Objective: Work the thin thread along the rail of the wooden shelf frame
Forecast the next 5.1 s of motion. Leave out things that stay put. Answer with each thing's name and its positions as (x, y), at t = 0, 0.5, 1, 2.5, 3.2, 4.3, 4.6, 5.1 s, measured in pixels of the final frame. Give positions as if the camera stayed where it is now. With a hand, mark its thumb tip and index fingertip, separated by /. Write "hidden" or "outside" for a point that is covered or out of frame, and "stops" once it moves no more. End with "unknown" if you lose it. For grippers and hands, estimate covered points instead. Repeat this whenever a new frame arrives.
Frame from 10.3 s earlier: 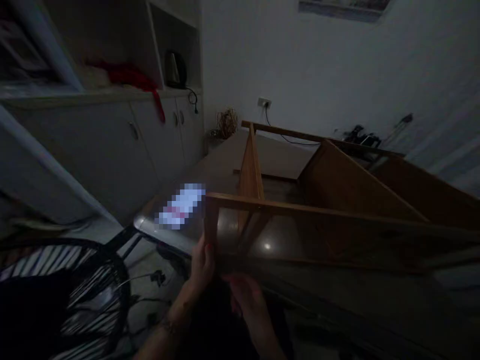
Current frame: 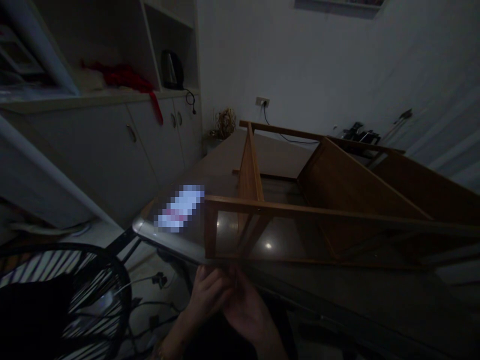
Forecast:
left hand: (227, 285)/(228, 289) (224, 284)/(232, 279) (229, 292)/(237, 284) (244, 285)/(245, 298) (238, 275)/(246, 280) (241, 270)/(247, 280) (241, 269)/(246, 272) (240, 268)/(246, 273)
right hand: (236, 270)/(233, 268) (238, 274)/(230, 269) (239, 275)/(233, 273) (243, 291)/(241, 293) (243, 289)/(239, 291) (242, 286)/(235, 296) (242, 287)/(235, 292) (236, 289)/(233, 294)

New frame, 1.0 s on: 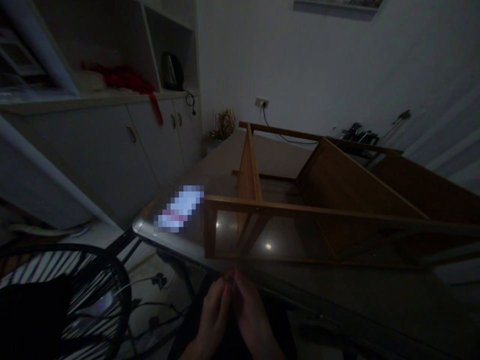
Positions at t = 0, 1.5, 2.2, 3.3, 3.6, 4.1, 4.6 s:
small thin metal hex key: (232, 282) (238, 274) stops
left hand: (228, 292)/(236, 284) (244, 285)/(244, 298) (238, 275)/(246, 280) (241, 270)/(246, 280) (240, 269)/(246, 272) (239, 268)/(245, 273) unknown
right hand: (238, 275)/(233, 273) (243, 291)/(240, 293) (242, 289)/(239, 292) (242, 286)/(234, 296) (242, 287)/(235, 292) (235, 289)/(233, 294) (236, 285)/(229, 285)

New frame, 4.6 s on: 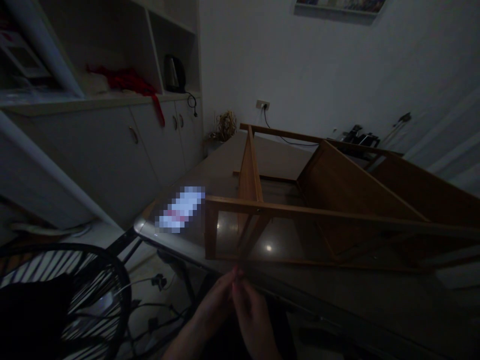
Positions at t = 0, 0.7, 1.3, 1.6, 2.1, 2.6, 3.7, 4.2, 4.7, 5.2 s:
right hand: (236, 286)/(229, 286) (240, 287)/(232, 290) (238, 287)/(237, 292) (233, 290)/(235, 290) (240, 285)/(231, 282) (233, 289)/(235, 290) (237, 288)/(235, 284) (238, 286)/(231, 283) (241, 281)/(230, 294) (240, 288)/(232, 289)

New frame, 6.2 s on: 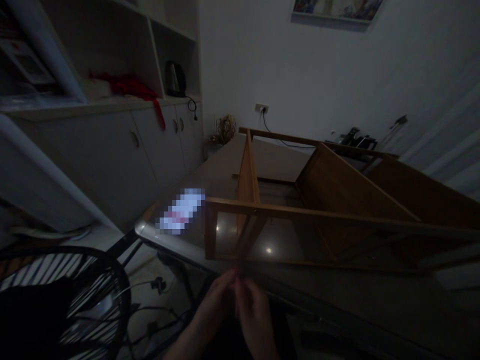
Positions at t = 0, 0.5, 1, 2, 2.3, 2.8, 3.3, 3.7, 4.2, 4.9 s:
left hand: (237, 270)/(244, 280) (238, 271)/(244, 275) (236, 270)/(245, 277) (237, 271)/(243, 273) (237, 271)/(243, 276) (237, 270)/(243, 276) (237, 270)/(244, 276) (236, 268)/(244, 281) (234, 272)/(234, 275) (235, 268)/(237, 281)
right hand: (239, 282)/(231, 290) (238, 283)/(229, 285) (235, 287)/(228, 283) (232, 286)/(225, 282) (234, 287)/(229, 290) (233, 287)/(226, 289) (233, 286)/(224, 282) (236, 285)/(226, 291) (233, 284)/(224, 294) (233, 282)/(228, 301)

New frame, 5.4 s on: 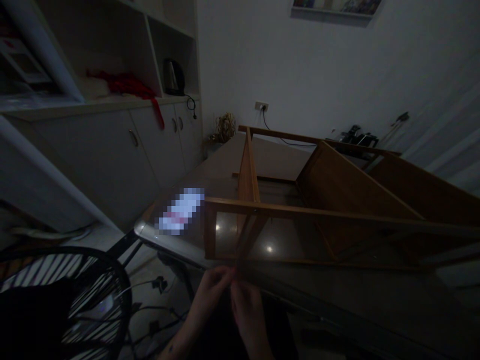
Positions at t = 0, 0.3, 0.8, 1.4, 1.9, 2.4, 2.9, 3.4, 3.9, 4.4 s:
right hand: (233, 279)/(233, 301) (232, 279)/(228, 301) (233, 285)/(227, 291) (239, 283)/(232, 291) (241, 281)/(231, 309) (233, 287)/(225, 297) (237, 287)/(231, 297) (237, 285)/(232, 292) (236, 283)/(229, 304) (236, 286)/(230, 291)

